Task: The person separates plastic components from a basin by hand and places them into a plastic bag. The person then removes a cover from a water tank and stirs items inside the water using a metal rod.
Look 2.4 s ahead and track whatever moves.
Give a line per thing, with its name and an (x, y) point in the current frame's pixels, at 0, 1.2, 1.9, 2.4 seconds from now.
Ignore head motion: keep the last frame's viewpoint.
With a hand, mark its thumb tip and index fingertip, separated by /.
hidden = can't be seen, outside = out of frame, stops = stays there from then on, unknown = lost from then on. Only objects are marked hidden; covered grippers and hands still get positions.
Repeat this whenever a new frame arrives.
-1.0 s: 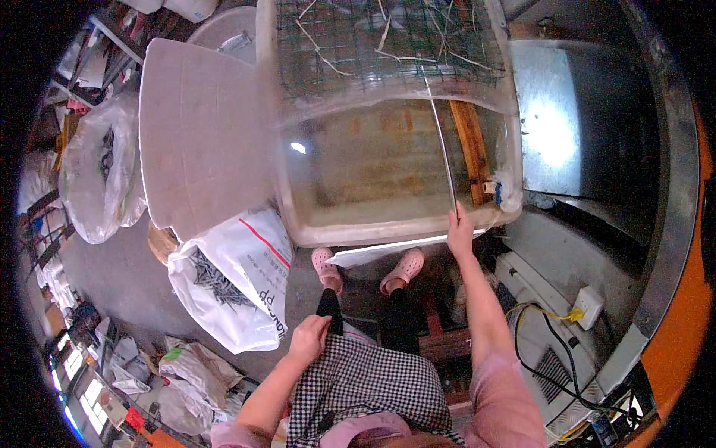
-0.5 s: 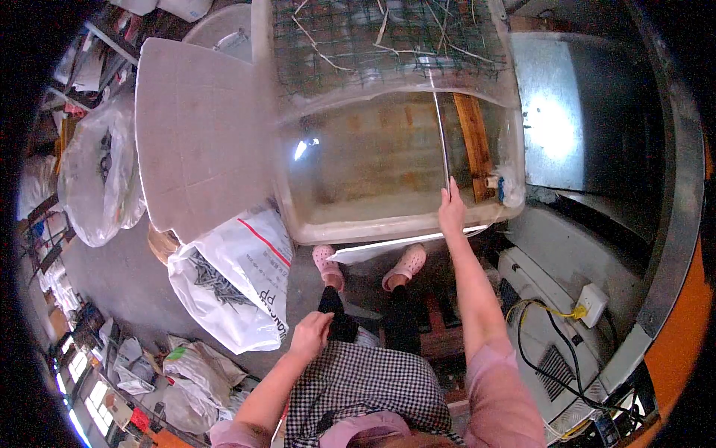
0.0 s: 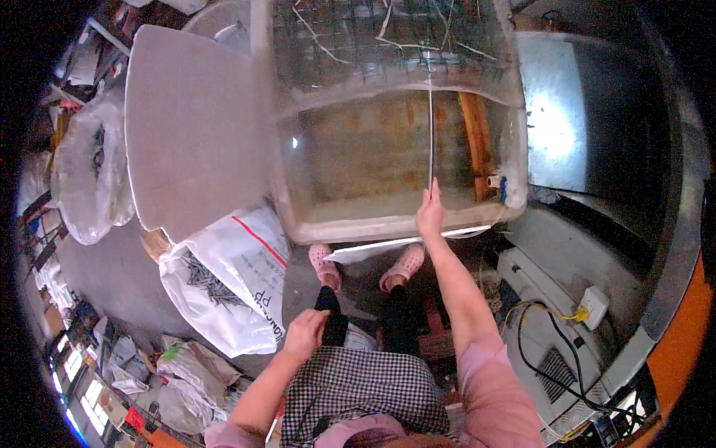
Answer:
long thin metal rod: (432, 129) (420, 146) (360, 109) (385, 151)
right hand: (424, 192)/(435, 179) (439, 199)/(443, 188) (377, 144)/(380, 132) (422, 226)/(423, 208)

